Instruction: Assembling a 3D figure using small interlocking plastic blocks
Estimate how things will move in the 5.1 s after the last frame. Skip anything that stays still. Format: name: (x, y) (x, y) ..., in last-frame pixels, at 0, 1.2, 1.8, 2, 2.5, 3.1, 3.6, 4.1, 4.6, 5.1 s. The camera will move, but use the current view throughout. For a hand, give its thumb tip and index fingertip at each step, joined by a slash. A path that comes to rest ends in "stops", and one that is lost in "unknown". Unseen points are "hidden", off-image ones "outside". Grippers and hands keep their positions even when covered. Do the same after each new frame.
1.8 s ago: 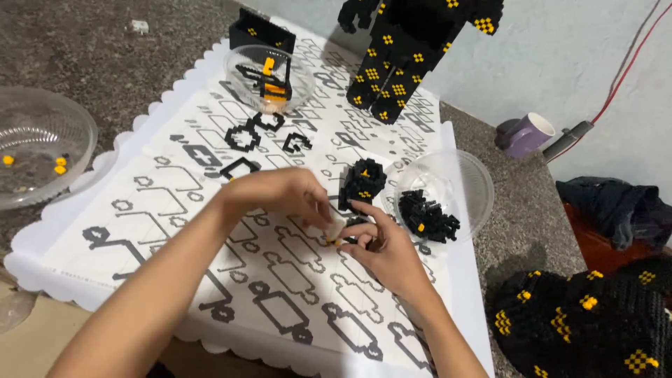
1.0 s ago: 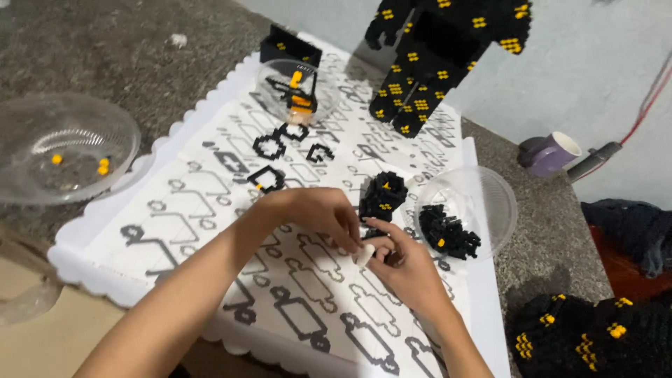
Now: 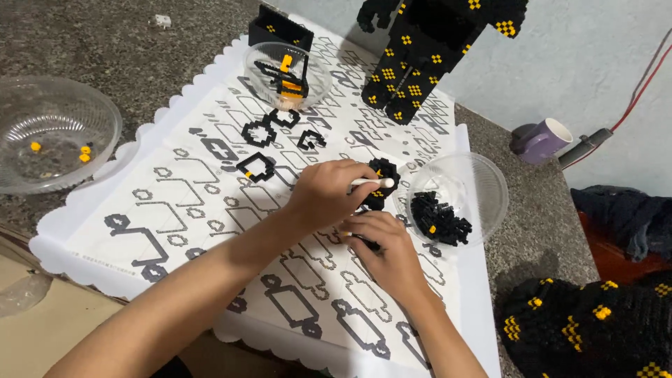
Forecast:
small white plastic hammer: (376, 183) hidden (368, 234) stops
tiny yellow and black block assembly: hidden (386, 208) (385, 217) (384, 219) (389, 221) stops
left hand: (373, 182)/(371, 178) (384, 230)/(395, 213) (383, 228)/(386, 217) (383, 229)/(386, 219) (387, 229)/(395, 223) stops
right hand: (342, 239)/(340, 231) (385, 216)/(396, 194) (456, 201)/(459, 195) (451, 201)/(454, 196) (460, 206)/(462, 194) (443, 209)/(450, 185) (453, 203)/(460, 189) (452, 202)/(456, 186) (438, 211)/(444, 193) (450, 226)/(448, 208)

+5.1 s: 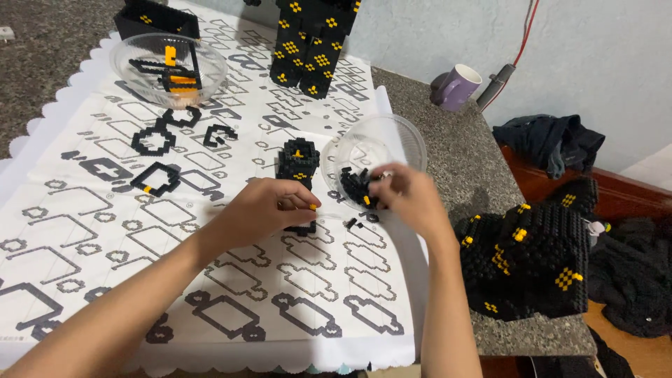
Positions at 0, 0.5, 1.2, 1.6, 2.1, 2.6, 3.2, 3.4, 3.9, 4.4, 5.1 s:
tiny yellow and black block assembly: (313, 207) (314, 209) (314, 208) (313, 207) (313, 206) (312, 206) (314, 206) (313, 192) (309, 186) (302, 191) (301, 194)
left hand: (311, 215)/(318, 206) (313, 218)/(320, 206) (313, 217)/(319, 207) (314, 216)/(320, 205) (311, 215)/(319, 206) (311, 216)/(319, 205) (312, 217)/(320, 207) (312, 199)/(316, 183) (312, 200)/(318, 178) (306, 200)/(311, 183) (310, 196)/(315, 178)
right hand: (375, 192)/(370, 175) (385, 184)/(379, 162) (404, 184)/(387, 167) (394, 186)/(384, 162) (379, 183)/(373, 164) (374, 190)/(369, 175) (378, 179)/(376, 165) (345, 191)/(344, 172) (311, 191)/(310, 192) (299, 199)/(301, 186) (305, 191)/(306, 184)

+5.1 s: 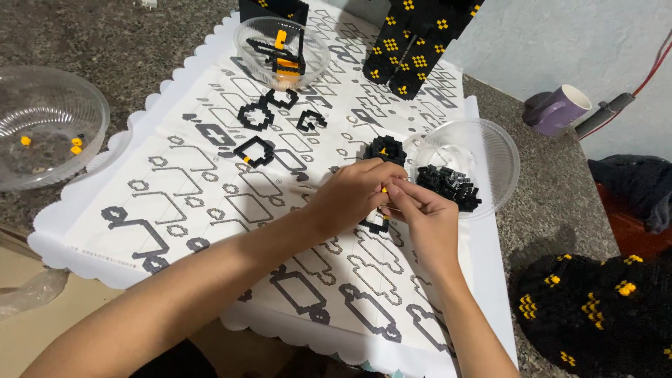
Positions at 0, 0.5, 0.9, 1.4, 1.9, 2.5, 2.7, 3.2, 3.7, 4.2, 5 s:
tiny yellow and black block assembly: (384, 190) (408, 178) (404, 178) (410, 182) (410, 182) (407, 183) (406, 182) (406, 182) (404, 183) (385, 199) hidden
left hand: (392, 193)/(402, 177) (393, 178)/(393, 166) (391, 172)/(391, 161) (397, 180)/(399, 172) (402, 185)/(402, 176) (400, 186)/(402, 176) (400, 185)/(400, 177) (399, 184)/(400, 178) (396, 185)/(397, 177) (359, 201)/(361, 182) (359, 195)/(356, 201)
right hand: (390, 188)/(390, 180) (417, 180)/(412, 168) (414, 181)/(411, 172) (418, 181)/(415, 169) (417, 184)/(416, 171) (416, 184)/(415, 172) (416, 183)/(414, 172) (415, 181)/(414, 172) (412, 182)/(412, 173) (394, 195)/(387, 184) (362, 224)/(362, 208)

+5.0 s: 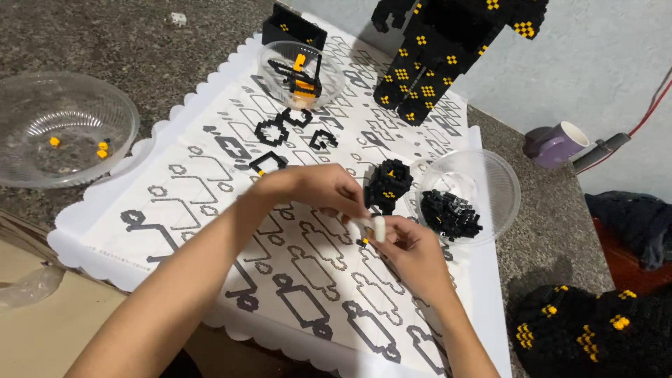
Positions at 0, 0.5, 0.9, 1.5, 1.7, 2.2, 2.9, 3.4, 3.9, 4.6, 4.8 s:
small white plastic hammer: (375, 226) (375, 228) (374, 219) (365, 223) (380, 211) (369, 227) (384, 193) (359, 185) (336, 182) (303, 178) (303, 178)
black block ring with yellow accent: (378, 240) (377, 236) (378, 237) (379, 236) (378, 238) (379, 237) (379, 236) (393, 236) stops
tiny yellow and black block assembly: hidden hidden hidden hidden hidden hidden (370, 225) (379, 219) (397, 209) (392, 202) (393, 209)
left hand: (368, 214)/(364, 219) (377, 214)/(373, 217) (375, 209)/(364, 214) (363, 215)/(353, 217) (379, 203)/(372, 205) (373, 206)/(359, 211) (371, 181)/(363, 190) (351, 172)/(343, 178) (406, 203)/(405, 199) (395, 202)/(395, 193) (395, 207)/(395, 199)
right hand: (368, 243)/(369, 226) (373, 238)/(371, 231) (378, 243)/(378, 212) (381, 242)/(377, 208) (381, 245)/(377, 214) (380, 242)/(376, 211) (363, 246)/(369, 220) (374, 233)/(375, 224) (391, 221)/(395, 212) (460, 202)/(464, 195) (452, 209)/(456, 198)

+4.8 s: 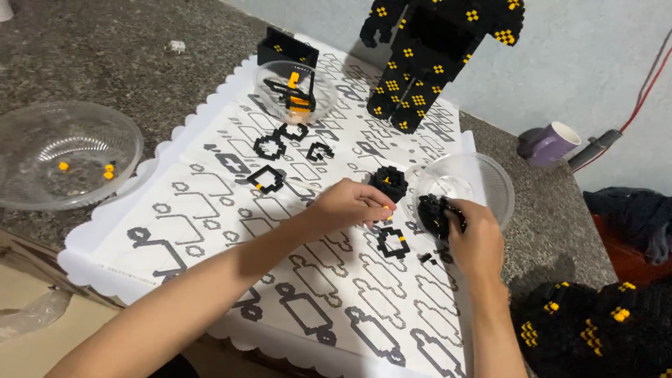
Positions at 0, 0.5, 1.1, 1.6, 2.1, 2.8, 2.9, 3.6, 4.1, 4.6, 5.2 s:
tiny yellow and black block assembly: (390, 216) (392, 213) (391, 215) (389, 217) (388, 202) (407, 204) (410, 203) (415, 204) stops
left hand: (391, 214)/(391, 206) (389, 217)/(389, 207) (393, 213)/(395, 202) (394, 210)/(394, 206) (388, 197)/(392, 191) (401, 216)/(402, 195) (400, 221)/(399, 203) (396, 210)/(397, 205) (398, 204)/(402, 194) (394, 204)/(398, 195) (397, 206)/(399, 202)
right hand: (449, 214)/(451, 202) (442, 215)/(443, 204) (441, 212)/(442, 202) (443, 210)/(447, 192) (423, 207)/(423, 196) (407, 213)/(404, 206) (409, 211)/(406, 204) (414, 211)/(407, 210) (417, 207)/(407, 207) (420, 210)/(412, 205) (421, 211)/(410, 211)

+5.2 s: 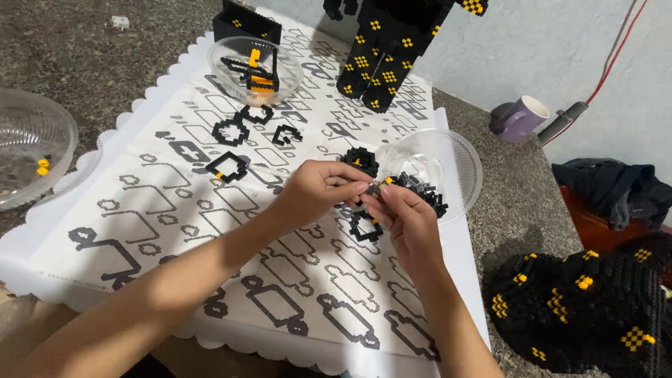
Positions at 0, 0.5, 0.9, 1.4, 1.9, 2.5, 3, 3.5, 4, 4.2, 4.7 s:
left hand: (362, 186)/(366, 182) (365, 184)/(371, 180) (369, 186)/(372, 178) (369, 184)/(370, 180) (371, 186)/(371, 180) (370, 186)/(371, 182) (373, 189)/(371, 183) (370, 188)/(369, 182) (370, 188)/(369, 183) (373, 191)/(370, 186) (370, 196)/(369, 195)
right hand: (389, 190)/(379, 190) (386, 189)/(380, 194) (386, 185)/(381, 189) (388, 185)/(381, 187) (383, 186)/(378, 186) (383, 186)/(379, 186) (383, 187)/(379, 183) (381, 188)/(377, 181) (371, 194)/(377, 180) (372, 195)/(376, 180) (378, 202)/(378, 184)

